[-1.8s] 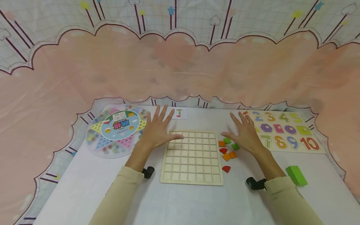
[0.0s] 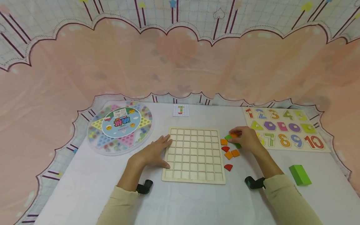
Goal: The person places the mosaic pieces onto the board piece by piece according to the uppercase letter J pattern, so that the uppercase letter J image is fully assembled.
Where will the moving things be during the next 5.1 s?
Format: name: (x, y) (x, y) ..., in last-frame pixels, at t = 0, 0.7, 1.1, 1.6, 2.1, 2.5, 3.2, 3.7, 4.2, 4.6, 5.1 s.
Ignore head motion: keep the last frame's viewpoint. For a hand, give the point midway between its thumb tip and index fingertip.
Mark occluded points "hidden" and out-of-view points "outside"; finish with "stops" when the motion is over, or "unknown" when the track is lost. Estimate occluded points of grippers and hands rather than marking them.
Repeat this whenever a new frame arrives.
orange square tile: (233, 136) (234, 135) (234, 132) (215, 134) (197, 135) (191, 137) (188, 138) stops
right hand: (225, 136) (226, 136) (228, 133) (209, 132) (191, 135) (184, 137) (182, 139) (182, 139) (190, 129) (215, 118) (226, 129)

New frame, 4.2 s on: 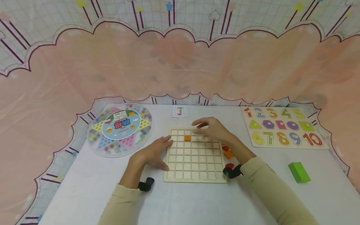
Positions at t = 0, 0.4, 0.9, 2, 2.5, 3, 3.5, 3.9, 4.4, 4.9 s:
green square tile: (228, 136) (228, 136) (228, 136) (228, 137) (226, 137) (221, 132) (207, 135) (197, 137) (194, 138) (194, 139)
right hand: (189, 129) (213, 117) (224, 128) (221, 137) (219, 137) (215, 133) (201, 135) (192, 138) (189, 139) (189, 140)

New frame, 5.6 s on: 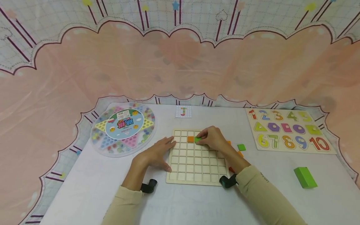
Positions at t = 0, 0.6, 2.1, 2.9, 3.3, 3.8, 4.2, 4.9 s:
orange square tile: (229, 142) (229, 142) (229, 142) (229, 146) (227, 141) (219, 136) (213, 136) (206, 140)
right hand: (193, 141) (194, 139) (223, 145) (224, 145) (221, 140) (213, 137) (207, 137) (201, 140)

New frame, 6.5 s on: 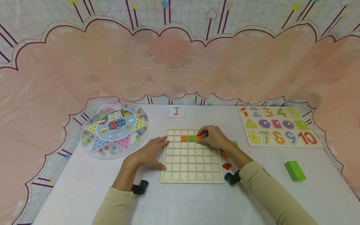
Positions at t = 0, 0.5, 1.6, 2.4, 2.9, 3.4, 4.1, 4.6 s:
orange square tile: (232, 152) (232, 152) (232, 152) (231, 151) (232, 152) (227, 145) (204, 141) (198, 143)
right hand: (193, 139) (199, 130) (225, 149) (225, 154) (226, 154) (221, 148) (199, 142) (193, 144)

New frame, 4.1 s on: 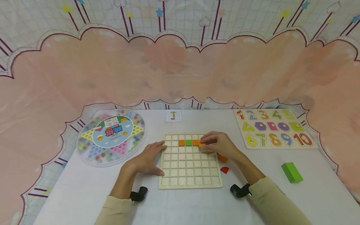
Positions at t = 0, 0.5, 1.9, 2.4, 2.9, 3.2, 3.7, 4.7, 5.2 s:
orange square tile: (201, 145) (195, 146) (188, 149) stops
right hand: (197, 145) (191, 148) (183, 150) (184, 151) (184, 151) (189, 145) (217, 139) (225, 149) (225, 149)

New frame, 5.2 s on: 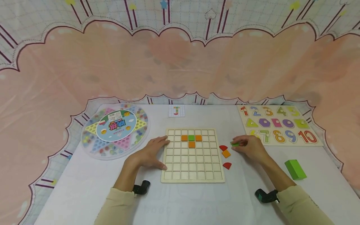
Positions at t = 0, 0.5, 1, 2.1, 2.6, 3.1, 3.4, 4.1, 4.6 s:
green square tile: (235, 144) (233, 141) (222, 141) (191, 151) stops
right hand: (228, 145) (228, 141) (215, 142) (188, 153) (188, 153) (188, 153) (187, 154) (211, 145) (221, 154)

